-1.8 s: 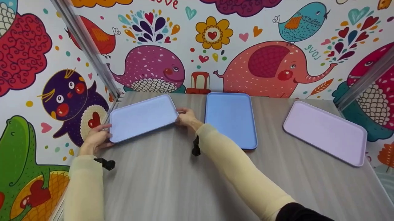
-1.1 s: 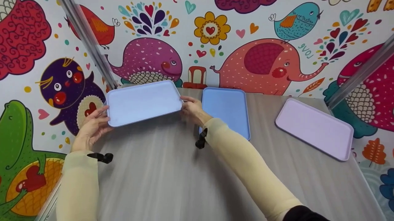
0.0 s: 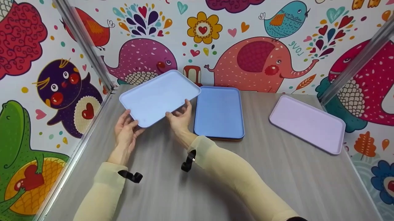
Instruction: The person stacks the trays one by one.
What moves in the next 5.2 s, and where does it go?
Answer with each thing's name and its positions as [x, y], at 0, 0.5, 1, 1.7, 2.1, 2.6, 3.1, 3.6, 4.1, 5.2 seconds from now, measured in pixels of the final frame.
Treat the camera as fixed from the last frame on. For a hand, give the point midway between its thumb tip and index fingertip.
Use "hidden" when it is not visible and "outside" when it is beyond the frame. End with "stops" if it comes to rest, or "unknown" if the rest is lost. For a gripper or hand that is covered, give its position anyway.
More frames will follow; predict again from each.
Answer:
light blue tray: [160, 98] [165, 96] [169, 99] [174, 106] [187, 107] [206, 106] [220, 109] stops
left hand: [133, 118] [140, 118] [129, 106] [151, 103] [164, 108] [182, 108] [196, 111] [198, 111] [198, 112] [229, 107]
right hand: [176, 109] [182, 107] [190, 106] [201, 106] [213, 105] [230, 105] [242, 110] [242, 113] [241, 114] [268, 118]

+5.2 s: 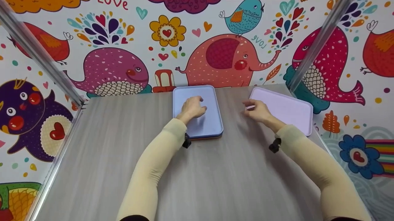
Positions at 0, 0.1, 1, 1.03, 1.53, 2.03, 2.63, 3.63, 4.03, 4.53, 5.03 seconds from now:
lilac tray: [280, 110] [280, 110] [280, 110] [280, 110] [280, 110] [278, 110] [278, 109] [274, 96] [276, 96] [272, 98] hidden
left hand: [204, 106] [208, 106] [233, 110] [234, 110] [244, 112] [245, 113] [243, 110] [241, 102] stops
right hand: [242, 111] [249, 109] [304, 116] [305, 117] [309, 125] [307, 127] [307, 124] [303, 115] [279, 113] [278, 112] unknown

